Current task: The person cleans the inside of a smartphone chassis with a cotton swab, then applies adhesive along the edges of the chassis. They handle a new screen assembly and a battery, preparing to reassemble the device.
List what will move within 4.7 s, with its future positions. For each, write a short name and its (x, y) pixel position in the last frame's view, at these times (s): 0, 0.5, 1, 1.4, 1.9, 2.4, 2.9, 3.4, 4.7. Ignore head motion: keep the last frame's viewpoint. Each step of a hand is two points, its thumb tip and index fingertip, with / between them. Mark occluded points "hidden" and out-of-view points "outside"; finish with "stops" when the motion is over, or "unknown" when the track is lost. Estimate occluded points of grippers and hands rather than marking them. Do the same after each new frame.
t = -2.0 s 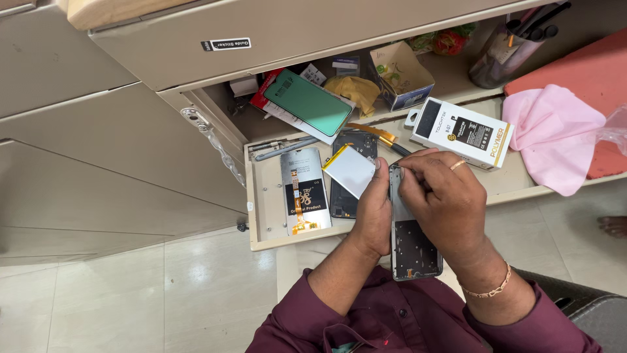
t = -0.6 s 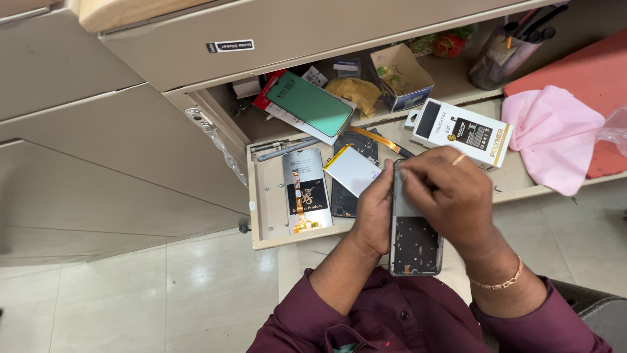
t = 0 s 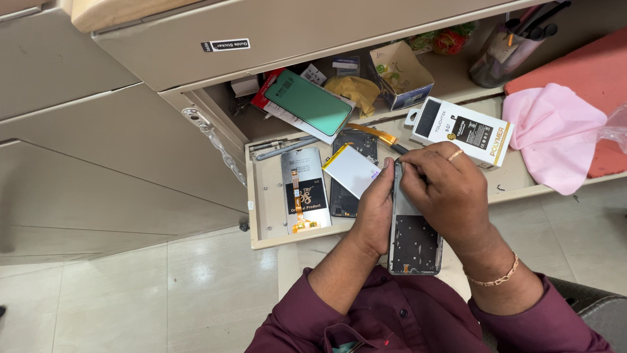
smartphone chassis: (415, 218) (414, 217) (413, 217) (412, 217) (413, 218) (413, 218) (410, 221) (409, 222) (406, 202)
left hand: (384, 161)/(422, 164) (386, 161)/(419, 163) (383, 160)/(422, 165) (382, 159)/(420, 165) (384, 160)/(422, 165) (386, 160)/(420, 166) (387, 162)/(421, 166) (386, 158)/(424, 165) (380, 150)/(432, 152)
right hand: (404, 164)/(406, 158) (406, 165)/(408, 156) (404, 170)/(405, 163) (407, 175)/(404, 166) (412, 174)/(409, 160) (408, 169)/(405, 159) (405, 187)/(403, 177) (404, 200)/(399, 191) (394, 239)/(390, 230)

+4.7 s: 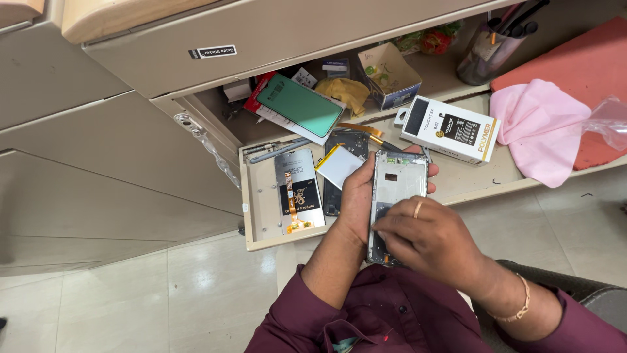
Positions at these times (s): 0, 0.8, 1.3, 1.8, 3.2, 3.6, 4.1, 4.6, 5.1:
smartphone chassis: (397, 199) (408, 202) (405, 203) (405, 203) (403, 199) (404, 198) (403, 190) (403, 189) (409, 177)
left hand: (370, 148)/(420, 148) (384, 161)/(425, 164) (385, 169)/(426, 170) (386, 166)/(426, 170) (382, 165)/(421, 174) (381, 164)/(413, 167) (376, 162)/(411, 167) (376, 152)/(418, 155) (379, 167)/(416, 169)
right hand: (385, 236)/(381, 227) (414, 150)/(413, 133) (407, 154)/(408, 143) (411, 148)/(411, 141) (402, 161)/(404, 157) (400, 167)/(403, 164) (387, 193)/(390, 186) (387, 194)/(389, 187) (403, 180)/(401, 173)

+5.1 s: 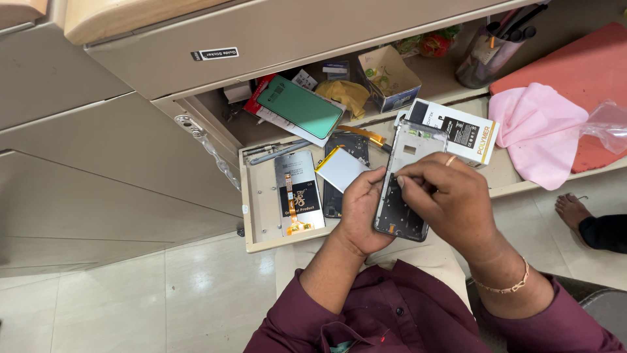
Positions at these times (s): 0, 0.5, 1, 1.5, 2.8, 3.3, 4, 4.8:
left hand: (380, 169)/(416, 172) (377, 168)/(407, 171) (377, 167)/(411, 171) (375, 167)/(403, 171) (375, 168)/(404, 171) (377, 170)/(405, 169) (376, 169)/(402, 171) (374, 166)/(413, 162)
right hand: (404, 183)/(402, 175) (392, 177)/(393, 170) (394, 176)/(394, 168) (392, 179)/(394, 173) (390, 179)/(391, 173) (395, 172)/(396, 166) (390, 182)/(391, 175) (382, 210)/(384, 200)

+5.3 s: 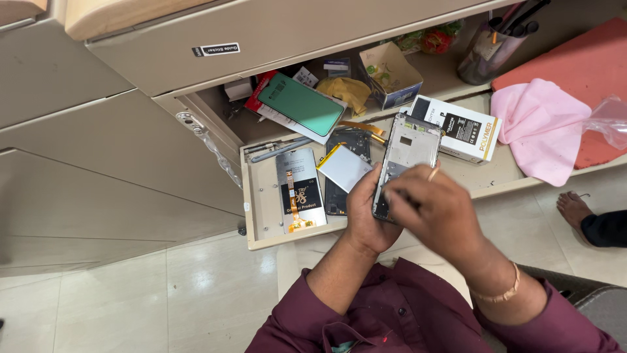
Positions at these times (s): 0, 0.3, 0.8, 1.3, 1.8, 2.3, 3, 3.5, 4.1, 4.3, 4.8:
right hand: (387, 195)/(389, 186) (403, 179)/(393, 162) (400, 178)/(396, 167) (401, 177)/(396, 165) (395, 191)/(389, 181) (390, 208)/(382, 197) (389, 202)/(382, 189) (395, 187)/(385, 177) (394, 203)/(386, 191) (391, 204)/(386, 191) (383, 215)/(378, 204)

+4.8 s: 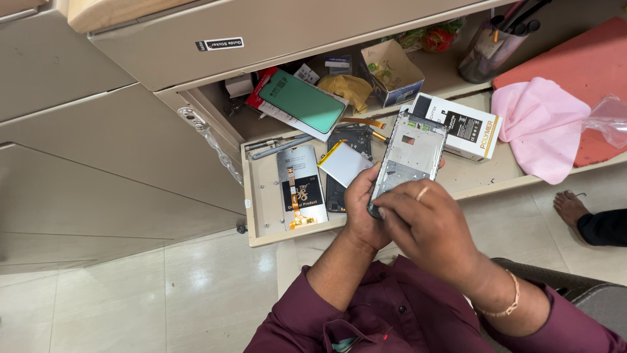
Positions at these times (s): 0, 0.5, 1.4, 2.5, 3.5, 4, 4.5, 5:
smartphone chassis: (408, 169) (411, 169) (414, 178) (412, 171) (417, 179) (413, 176) (417, 177) (440, 198)
left hand: (375, 163)/(418, 154) (375, 167)/(412, 165) (386, 166)/(422, 159) (383, 163)/(417, 161) (387, 167)/(424, 156) (385, 167)/(417, 160) (386, 169)/(419, 153) (385, 166)/(449, 180)
right hand: (385, 212)/(380, 200) (396, 213)/(372, 206) (434, 125)/(438, 116) (397, 201)/(391, 192) (446, 135)/(442, 120) (409, 179)/(409, 172) (399, 228)/(389, 220) (482, 145)/(481, 142)

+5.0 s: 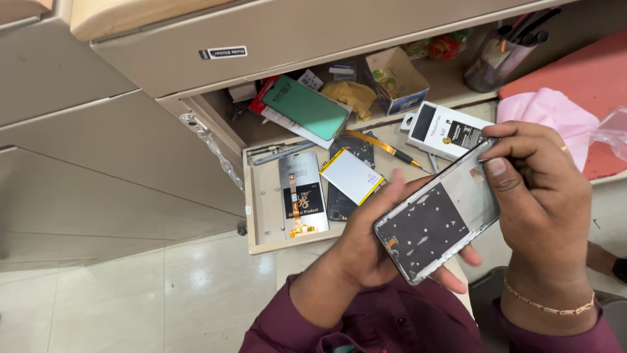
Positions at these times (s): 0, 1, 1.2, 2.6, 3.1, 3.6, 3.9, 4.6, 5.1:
smartphone chassis: (446, 210) (444, 158) (442, 157) (438, 160) (438, 162) (444, 167) (451, 180) (457, 190) (459, 196)
left hand: (390, 175)/(456, 192) (368, 184)/(409, 167) (368, 184)/(407, 177) (370, 189)/(410, 174) (370, 187)/(409, 168) (374, 189)/(415, 171) (380, 185)/(420, 173) (385, 188)/(424, 178) (384, 187)/(425, 179)
right hand: (490, 157)/(489, 153) (407, 194)/(410, 182) (403, 193)/(406, 183) (400, 197)/(405, 190) (399, 190)/(403, 185) (403, 197)/(405, 192) (411, 210)/(409, 199) (412, 217)/(410, 208) (416, 216)/(412, 207)

